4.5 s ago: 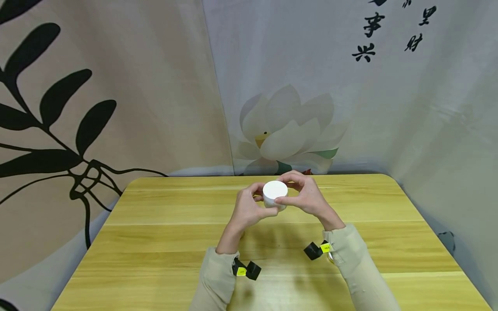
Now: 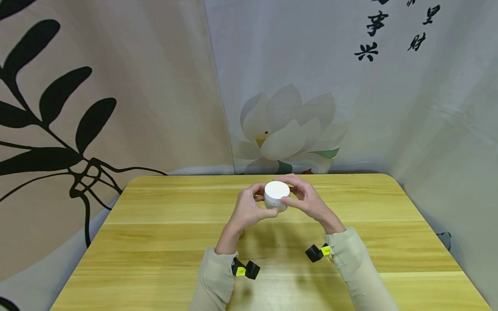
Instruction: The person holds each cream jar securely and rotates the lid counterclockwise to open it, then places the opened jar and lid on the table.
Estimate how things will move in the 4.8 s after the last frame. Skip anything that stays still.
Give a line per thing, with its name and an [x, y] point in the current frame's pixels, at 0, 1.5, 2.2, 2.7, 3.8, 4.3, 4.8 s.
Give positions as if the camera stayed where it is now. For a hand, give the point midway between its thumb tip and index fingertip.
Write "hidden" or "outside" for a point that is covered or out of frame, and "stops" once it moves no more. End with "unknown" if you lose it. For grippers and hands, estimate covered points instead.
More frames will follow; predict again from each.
large white jar lid: [277, 191] [278, 191] [277, 190] [284, 184] [305, 187] [307, 188] [310, 188]
right hand: [272, 190] [273, 191] [273, 189] [279, 184] [299, 184] [304, 188] [303, 187]

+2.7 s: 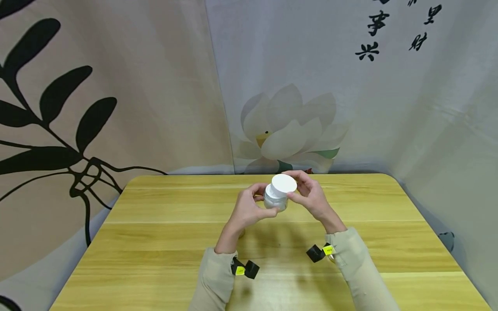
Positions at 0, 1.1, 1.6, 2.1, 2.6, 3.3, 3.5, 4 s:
large white jar lid: [284, 184] [305, 187] [308, 188] [310, 188] [311, 197] [309, 213] [309, 217] [309, 221]
right hand: [279, 184] [300, 184] [304, 188] [303, 187] [303, 194] [299, 213] [299, 217] [299, 222]

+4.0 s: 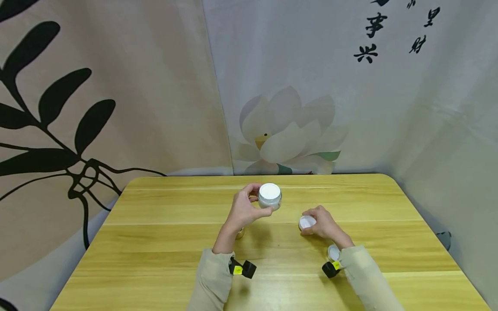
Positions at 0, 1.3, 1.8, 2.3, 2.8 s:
large frosted cream jar: [270, 196] [271, 202] [271, 207] [271, 213] [270, 218]
left hand: [264, 198] [265, 203] [265, 209] [265, 214] [264, 219]

